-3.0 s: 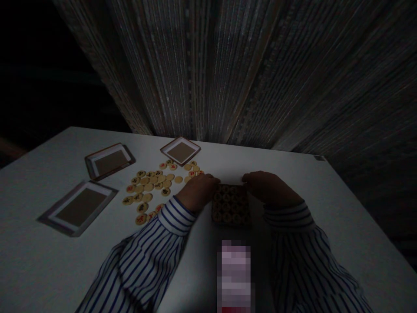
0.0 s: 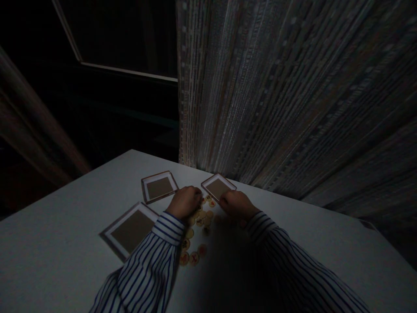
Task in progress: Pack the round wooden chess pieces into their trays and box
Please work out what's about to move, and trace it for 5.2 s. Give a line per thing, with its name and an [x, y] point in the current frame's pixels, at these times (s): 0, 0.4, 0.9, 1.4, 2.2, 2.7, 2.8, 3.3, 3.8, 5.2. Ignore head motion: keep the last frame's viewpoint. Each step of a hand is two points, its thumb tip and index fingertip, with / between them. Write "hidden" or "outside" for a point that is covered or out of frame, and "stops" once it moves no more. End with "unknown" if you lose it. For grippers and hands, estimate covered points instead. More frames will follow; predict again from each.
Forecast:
round wooden chess piece: [212, 203] [212, 203] [212, 203] hidden hidden [207, 188] [207, 188] [211, 191] [221, 197] [271, 228]
left hand: [201, 196]/[201, 195] [202, 199]/[202, 197] [205, 200]/[204, 205] [203, 200]/[201, 202] [201, 195]/[200, 199] [203, 186]/[208, 187] [203, 186]/[208, 186] [209, 187]/[213, 188] [219, 195]/[225, 193] [283, 237]/[281, 230]
right hand: [221, 201]/[224, 204] [222, 198]/[224, 201] [221, 194]/[223, 196] [208, 198]/[211, 199] [208, 196]/[211, 196] [205, 192]/[208, 189] [205, 192]/[207, 188] [209, 196]/[208, 188] [220, 204]/[220, 195] [278, 244]/[276, 231]

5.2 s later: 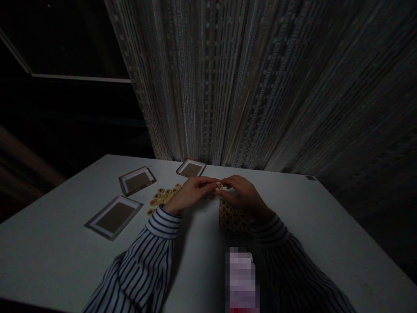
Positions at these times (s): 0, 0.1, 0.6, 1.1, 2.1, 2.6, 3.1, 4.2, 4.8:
round wooden chess piece: [220, 186] [222, 187] [232, 187] [240, 189] hidden hidden hidden [225, 203] [225, 203]
left hand: [218, 185]/[223, 184] [223, 188]/[226, 184] [237, 187]/[232, 186] [240, 186]/[242, 187] [232, 202]/[237, 198] [231, 207]/[240, 202] [228, 201]/[233, 197] [221, 194]/[225, 192] [221, 195]/[225, 193]
right hand: [218, 193]/[219, 185] [222, 192]/[222, 186] [233, 194]/[231, 187] [240, 195]/[237, 187] [247, 199]/[245, 196] [248, 205]/[247, 203] [249, 205]/[246, 205] stops

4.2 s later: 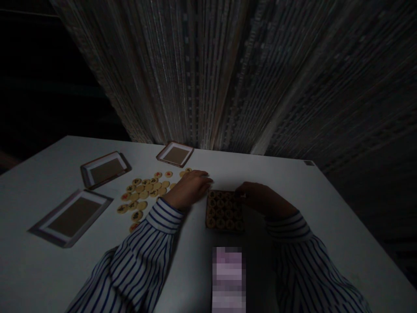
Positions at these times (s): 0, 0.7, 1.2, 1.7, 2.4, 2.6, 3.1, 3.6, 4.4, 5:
right hand: [239, 199]/[235, 197] [240, 197]/[235, 196] [240, 197]/[235, 197] [241, 197]/[235, 196] [242, 196]/[238, 191] [249, 206]/[244, 199] [248, 229]/[244, 221] [246, 229]/[241, 223] [244, 229]/[241, 223] [235, 228]/[234, 221]

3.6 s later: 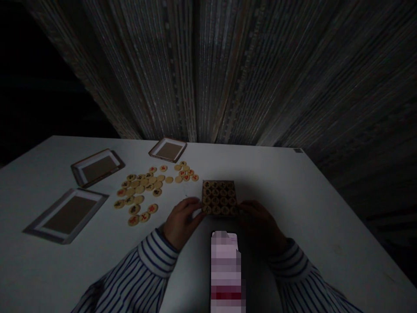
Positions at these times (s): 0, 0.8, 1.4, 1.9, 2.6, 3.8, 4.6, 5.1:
right hand: [239, 213]/[235, 208] [238, 214]/[235, 209] [230, 213]/[229, 208] [229, 213]/[229, 208] [220, 212]/[220, 209] [237, 215]/[233, 200] stops

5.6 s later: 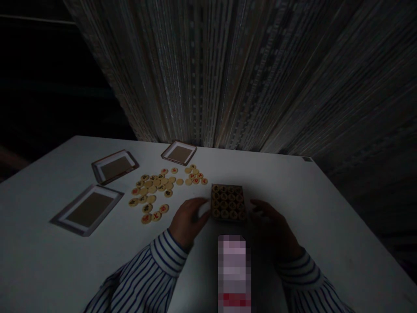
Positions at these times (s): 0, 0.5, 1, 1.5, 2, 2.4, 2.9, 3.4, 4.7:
square cardboard box lid: [179, 153] [179, 153] [179, 153] [179, 153] [179, 153] [179, 153] [179, 147] [184, 144] [217, 175]
left hand: [208, 213]/[208, 201] [171, 171]/[174, 170] [149, 144]/[153, 145] [155, 152]/[158, 151] [161, 154]/[167, 155] [160, 153]/[166, 156] [158, 148]/[162, 146] [161, 147]/[164, 143] [194, 184]/[195, 176]
right hand: [251, 214]/[250, 201] [244, 185]/[240, 187] [213, 155]/[212, 160] [195, 153]/[197, 160] [190, 153]/[193, 152] [189, 153]/[192, 152] [194, 148]/[192, 153] [200, 145]/[198, 149] [238, 185]/[236, 177]

